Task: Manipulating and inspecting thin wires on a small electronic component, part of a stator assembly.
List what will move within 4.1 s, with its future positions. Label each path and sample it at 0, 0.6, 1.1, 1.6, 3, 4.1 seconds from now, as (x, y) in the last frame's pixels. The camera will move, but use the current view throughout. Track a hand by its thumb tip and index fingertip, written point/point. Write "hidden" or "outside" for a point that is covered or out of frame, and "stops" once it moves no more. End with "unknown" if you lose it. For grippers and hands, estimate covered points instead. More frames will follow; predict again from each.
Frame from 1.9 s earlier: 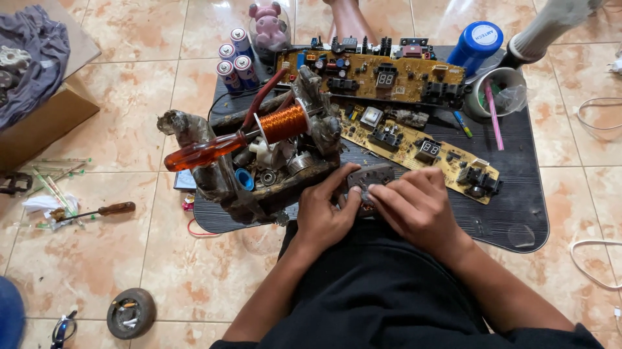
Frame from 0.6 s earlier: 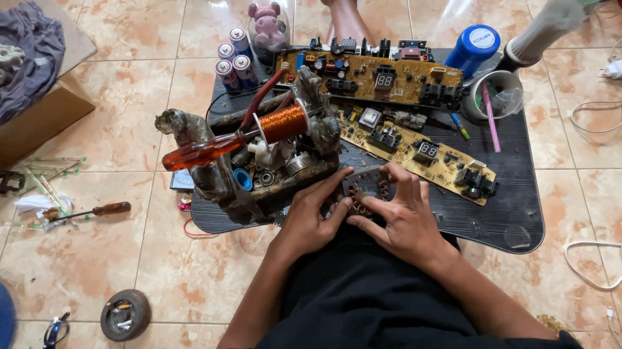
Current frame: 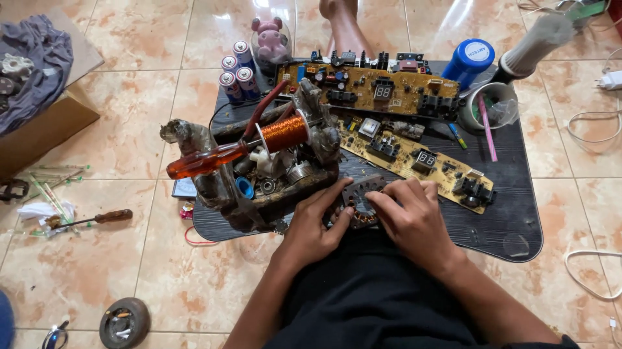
right hand: (372, 201)/(369, 196) (360, 199)/(359, 197) (365, 193)/(366, 191) (368, 207)/(368, 198) (369, 200)/(367, 200) (360, 200)/(361, 200)

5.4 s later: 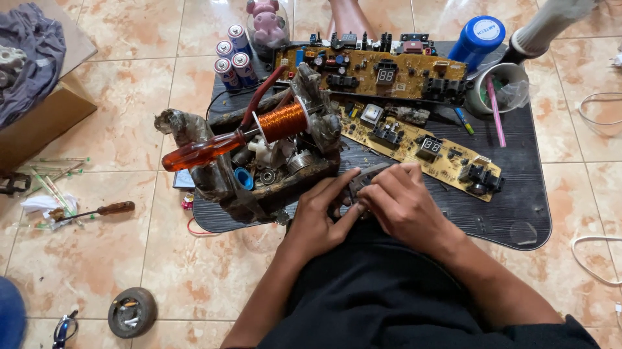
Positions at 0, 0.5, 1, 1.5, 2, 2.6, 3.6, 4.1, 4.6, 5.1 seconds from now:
left hand: (358, 206)/(357, 167) (358, 200)/(360, 162) (355, 185)/(363, 158) (355, 187)/(363, 163) (350, 200)/(358, 165) (351, 202)/(359, 167) (351, 196)/(355, 163) (354, 195)/(358, 164) (358, 190)/(360, 165) (355, 188)/(357, 164)
right hand: (358, 196)/(362, 194) (364, 180)/(363, 177) (364, 182)/(365, 181) (368, 207)/(375, 199) (353, 212)/(366, 191) (349, 220)/(365, 193) (366, 190)/(367, 191) (359, 178)/(366, 179) (360, 214)/(378, 223) (374, 201)/(374, 196)

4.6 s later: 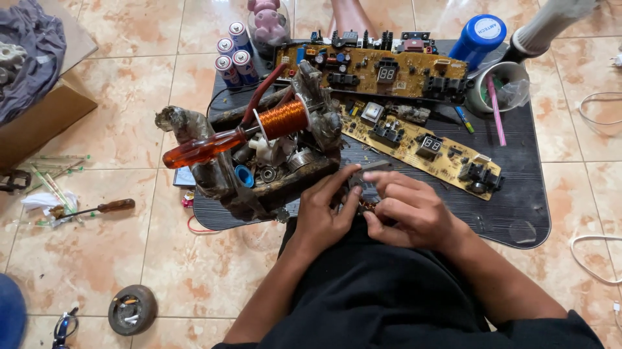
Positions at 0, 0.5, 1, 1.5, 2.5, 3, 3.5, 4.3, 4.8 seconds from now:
left hand: (358, 188)/(360, 163) (355, 186)/(357, 162) (355, 186)/(359, 161) (356, 190)/(355, 158) (354, 201)/(355, 163) (353, 201)/(355, 163) (354, 194)/(357, 162) stops
right hand: (360, 212)/(378, 221) (374, 199)/(374, 194) (367, 189)/(363, 184) (363, 169)/(361, 172) (361, 199)/(371, 193) (364, 204)/(366, 195) (376, 194)/(380, 191) (372, 185)/(371, 186) (374, 189)/(375, 188)

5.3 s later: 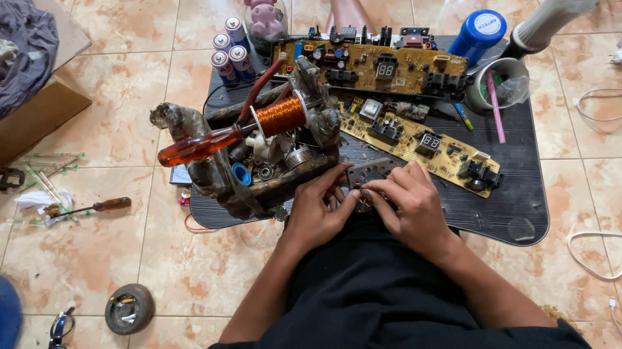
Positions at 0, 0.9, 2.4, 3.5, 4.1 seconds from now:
right hand: (366, 188)/(368, 187) (368, 177)/(368, 177) (362, 202)/(370, 187) (374, 190)/(378, 182) (368, 192)/(367, 190)

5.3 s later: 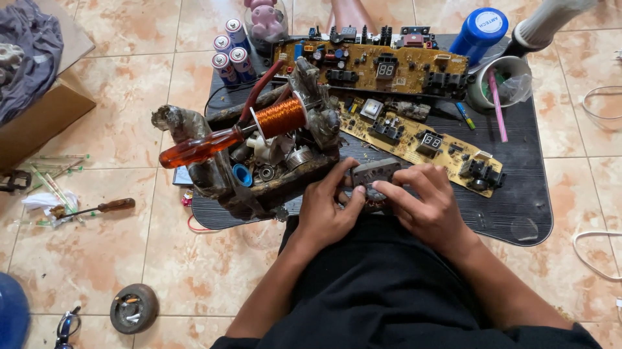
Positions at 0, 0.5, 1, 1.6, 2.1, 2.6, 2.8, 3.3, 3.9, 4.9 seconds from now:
right hand: (384, 191)/(380, 186) (371, 194)/(374, 182) (372, 194)/(378, 178) (372, 186)/(381, 189) (379, 195)/(379, 188) (372, 190)/(371, 183) (372, 188)/(372, 186) (366, 195)/(368, 191) (378, 190)/(379, 187) (369, 180)/(367, 182)

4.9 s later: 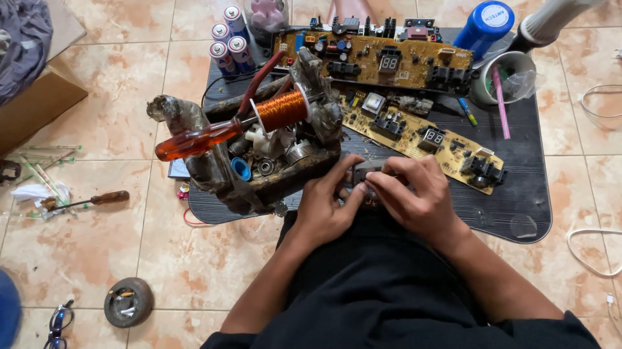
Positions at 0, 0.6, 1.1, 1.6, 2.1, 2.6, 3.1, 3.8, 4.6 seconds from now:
right hand: (372, 175)/(370, 177) (369, 176)/(369, 177) (364, 163)/(362, 167) (373, 186)/(373, 184) (372, 189)/(375, 184) (358, 205)/(365, 182) (353, 206)/(364, 187) (369, 188)/(369, 185) (368, 171)/(366, 170)

